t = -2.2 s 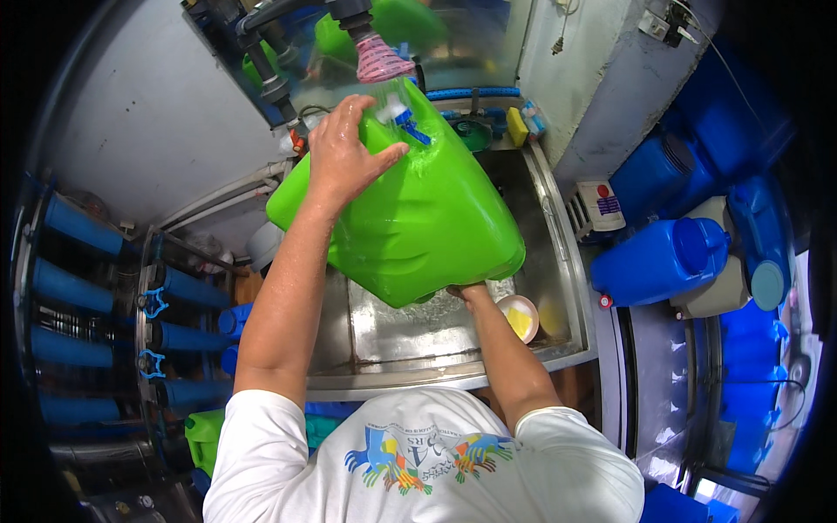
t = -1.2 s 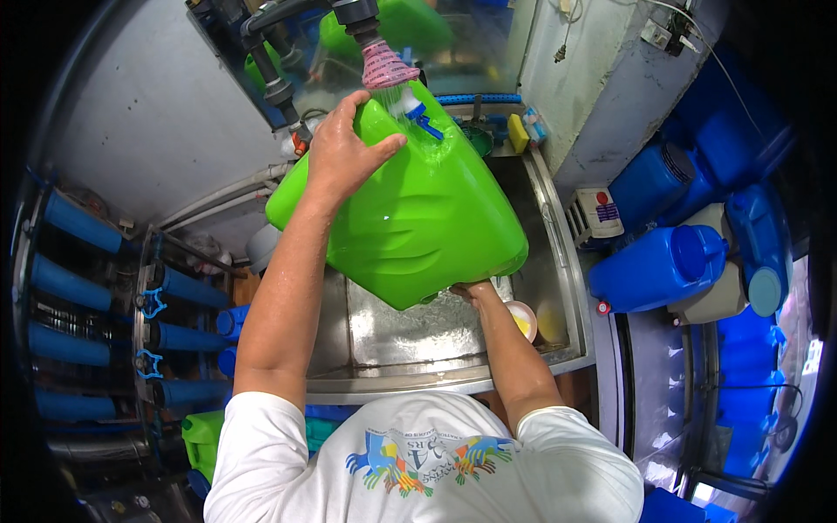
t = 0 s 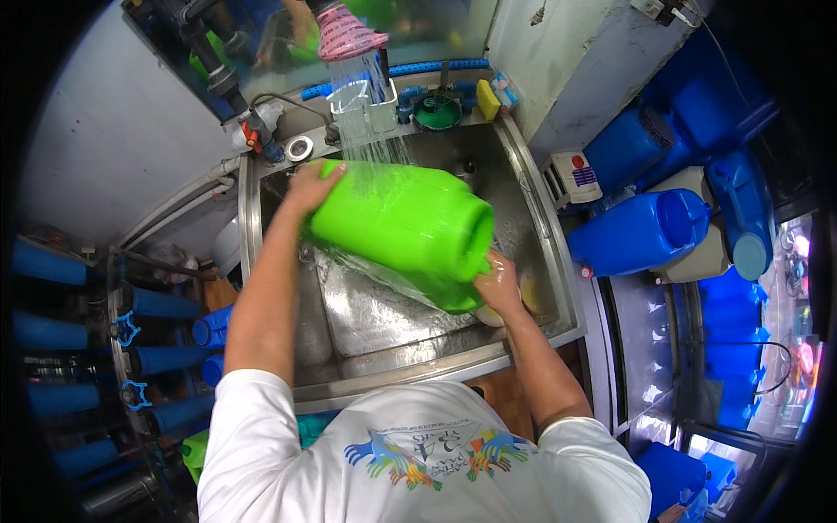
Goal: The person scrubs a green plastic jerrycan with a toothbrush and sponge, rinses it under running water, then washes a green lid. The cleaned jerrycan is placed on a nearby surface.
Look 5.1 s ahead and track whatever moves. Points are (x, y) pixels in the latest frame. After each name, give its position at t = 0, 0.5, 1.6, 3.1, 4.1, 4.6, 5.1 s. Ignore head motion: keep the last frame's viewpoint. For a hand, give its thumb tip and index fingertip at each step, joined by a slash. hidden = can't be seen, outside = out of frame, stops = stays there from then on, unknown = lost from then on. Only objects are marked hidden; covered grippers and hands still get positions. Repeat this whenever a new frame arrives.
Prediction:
green plastic jerrycan: (403, 229) (410, 256) (401, 272) (398, 258) (395, 254) (401, 229) (389, 211)
left hand: (349, 169)/(330, 162) (358, 203)/(363, 201) (402, 219)/(385, 200) (378, 218)/(357, 191) (341, 255)/(339, 259) (314, 253)/(328, 247) (310, 250)/(327, 244)
right hand: (465, 269)/(471, 253) (456, 278)/(463, 261) (395, 270)/(405, 246) (362, 200)/(369, 195) (406, 241)/(415, 220) (433, 206)/(447, 190) (432, 201)/(442, 185)

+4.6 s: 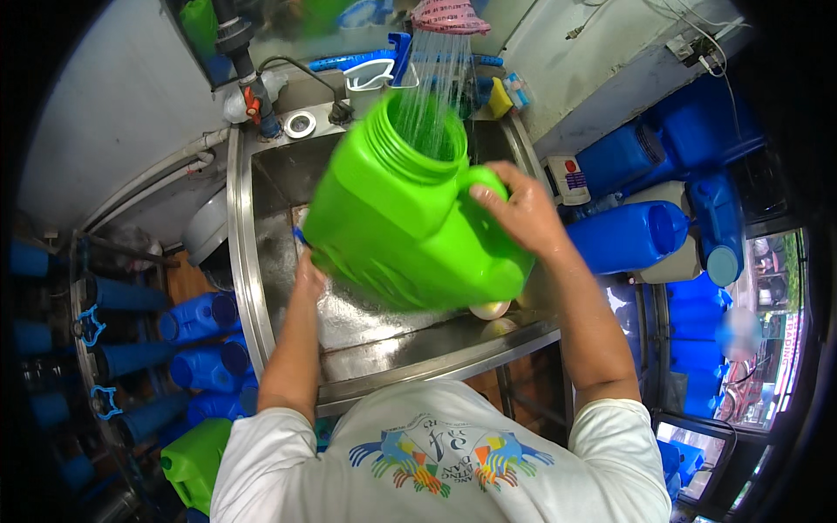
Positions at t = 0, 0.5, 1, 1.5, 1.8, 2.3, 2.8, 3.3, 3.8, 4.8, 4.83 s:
green plastic jerrycan: (412, 220) (401, 201) (417, 249) (410, 205) (418, 233) (404, 183) (409, 246) (416, 264) (418, 251) (414, 217) (414, 212)
left hand: (304, 241)/(318, 234) (300, 237)/(317, 231) (314, 244)/(332, 249) (305, 236)/(323, 238) (314, 244)/(332, 248) (295, 226)/(314, 230) (304, 240)/(322, 248) (291, 200)/(296, 206) (241, 107)/(272, 109) (256, 143)/(282, 155) (259, 152)/(292, 164)
right hand: (471, 202)/(478, 185) (473, 197)/(477, 181) (469, 200)/(479, 184) (473, 193)/(481, 173) (474, 193)/(483, 175) (479, 184)/(485, 166) (466, 202)/(474, 188) (446, 247)/(453, 242) (454, 237)/(460, 234) (527, 237)/(510, 236) (550, 225)/(529, 227)

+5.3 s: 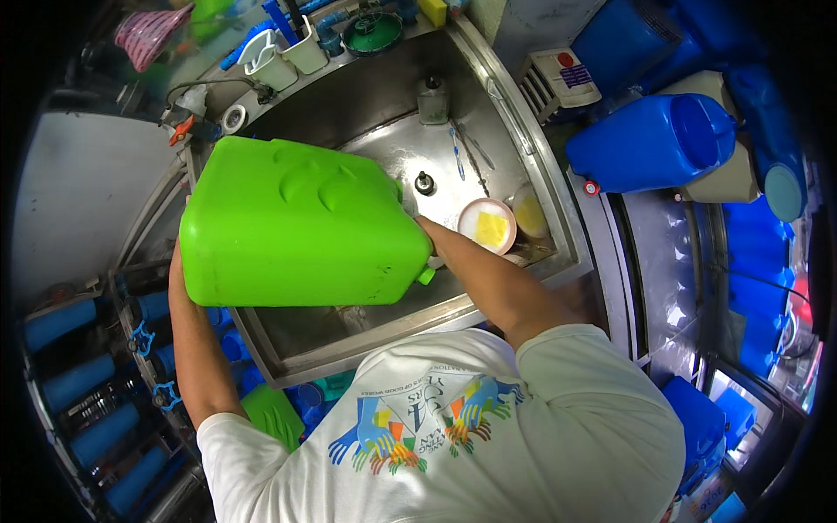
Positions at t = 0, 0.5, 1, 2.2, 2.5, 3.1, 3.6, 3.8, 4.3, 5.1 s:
green plastic jerrycan: (301, 225) (337, 182) (387, 163) (345, 151) (346, 151) (349, 151) (348, 148) (343, 141) (345, 142) (347, 173)
left hand: (198, 204)/(226, 209) (233, 120)/(242, 112) (370, 16)/outside (243, 183)/(265, 189) (241, 175)/(267, 178) (240, 168)/(263, 174) (242, 161)/(267, 168) (238, 159)/(261, 163) (235, 163)/(259, 167) (240, 190)/(262, 190)
right hand: (395, 213)/(391, 228) (401, 214)/(403, 229) (419, 236)/(424, 250) (469, 141)/(466, 139) (471, 134)/(469, 137) (473, 128)/(470, 133) (475, 126)/(470, 132) (478, 127)/(472, 130) (480, 127)/(473, 128) (485, 134)/(463, 150)

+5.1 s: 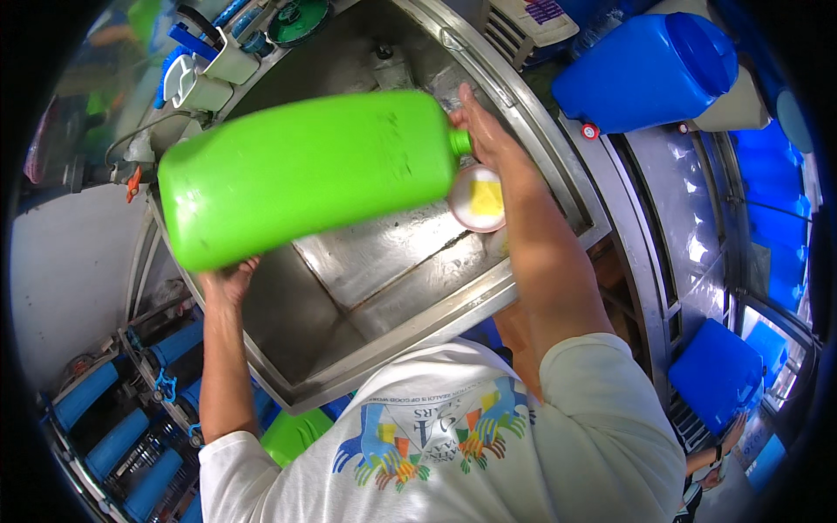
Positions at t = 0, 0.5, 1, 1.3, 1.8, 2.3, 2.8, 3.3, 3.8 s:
green plastic jerrycan: (309, 177) (322, 229) (334, 232) (339, 238) (419, 109) (499, 84) (555, 90) (556, 121) (558, 128)
left hand: (204, 227)/(229, 218) (206, 266)/(227, 241) (215, 292)/(242, 270) (168, 178)/(220, 154) (199, 3)/(215, 13) (240, 122)/(266, 115) (332, 263)/(324, 259) (343, 265)/(333, 252) (342, 284)/(332, 254)
right hand: (455, 93)/(435, 117) (407, 216)/(416, 212) (406, 218)/(414, 214) (409, 213)/(416, 210) (428, 220)/(433, 217) (448, 236)/(452, 231) (436, 256)/(440, 246) (419, 246)/(426, 234) (419, 252)/(425, 238)

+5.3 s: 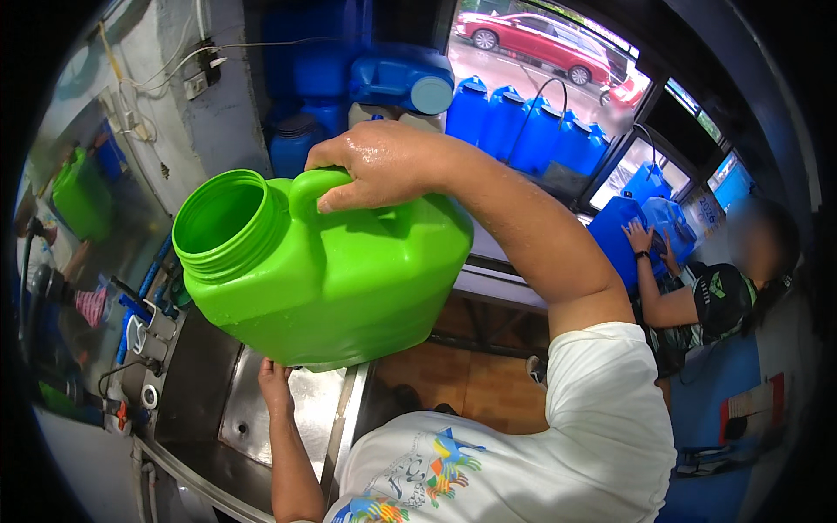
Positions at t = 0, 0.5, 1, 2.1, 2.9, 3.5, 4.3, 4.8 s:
green plastic jerrycan: (333, 272) (501, 211) (486, 196) (355, 316) stops
round green lid: (183, 288) (183, 288) (183, 288) (189, 287) (248, 362) (249, 376) (234, 401) (235, 400)
small metal knife: hidden hidden hidden hidden (272, 263) (260, 358) (233, 373) (234, 375)
purple printed plastic seal strip: hidden hidden hidden hidden (229, 369) (230, 384) (221, 401) (225, 399)
left hand: (279, 352)/(281, 348) (281, 360)/(282, 355) (299, 356)/(295, 353) (198, 301)/(191, 290) (240, 376)/(239, 371) (243, 385)/(237, 379) (240, 404)/(227, 395) (241, 403)/(230, 393)
right hand: (334, 208)/(319, 173) (537, 155)/(531, 139) (521, 166)/(524, 159) (352, 292)/(351, 262) (285, 275)/(276, 261) (272, 354)/(273, 359) (239, 374)/(241, 381) (241, 380)/(244, 386)

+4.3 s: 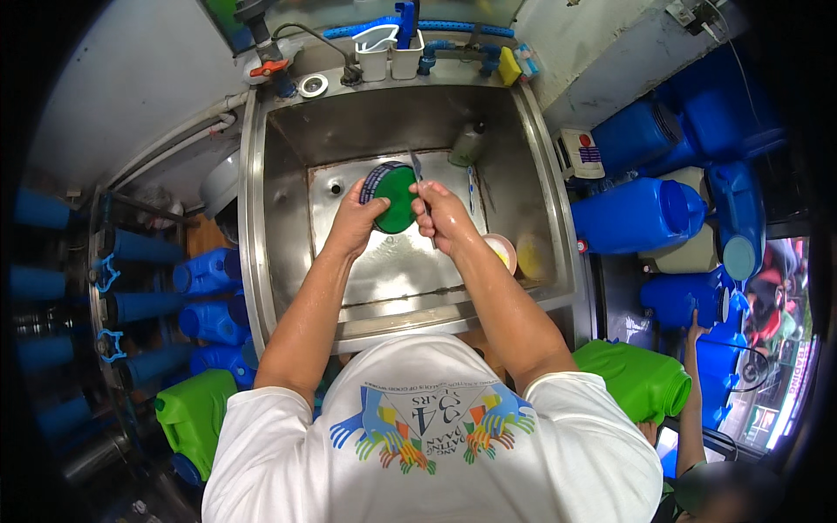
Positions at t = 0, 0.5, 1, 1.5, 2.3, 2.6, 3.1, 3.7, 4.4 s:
round green lid: (392, 199) (390, 194) (395, 183) (368, 210) (399, 215) (412, 227) (412, 248) (406, 242) (410, 228)
small metal knife: (420, 178) (414, 177) (410, 187) (525, 133) hidden hidden hidden hidden hidden
purple printed plastic seal strip: (375, 177) (378, 177) (379, 170) (345, 197) (389, 191) (417, 199) (419, 221) (410, 210) (355, 216)
left hand: (387, 201)/(386, 179) (386, 198)/(387, 179) (389, 190)/(389, 174) (357, 209)/(357, 198) (372, 203)/(394, 201) (390, 206)/(378, 192) (393, 226)/(393, 220) (374, 200)/(373, 203) (335, 192)/(336, 193)
right hand: (422, 185)/(415, 190) (414, 189)/(407, 194) (414, 196)/(408, 202) (523, 137)/(523, 139) (468, 198)/(466, 193) (424, 222)/(424, 200) (421, 241)/(418, 216) (426, 244)/(424, 211) (440, 236)/(445, 207)

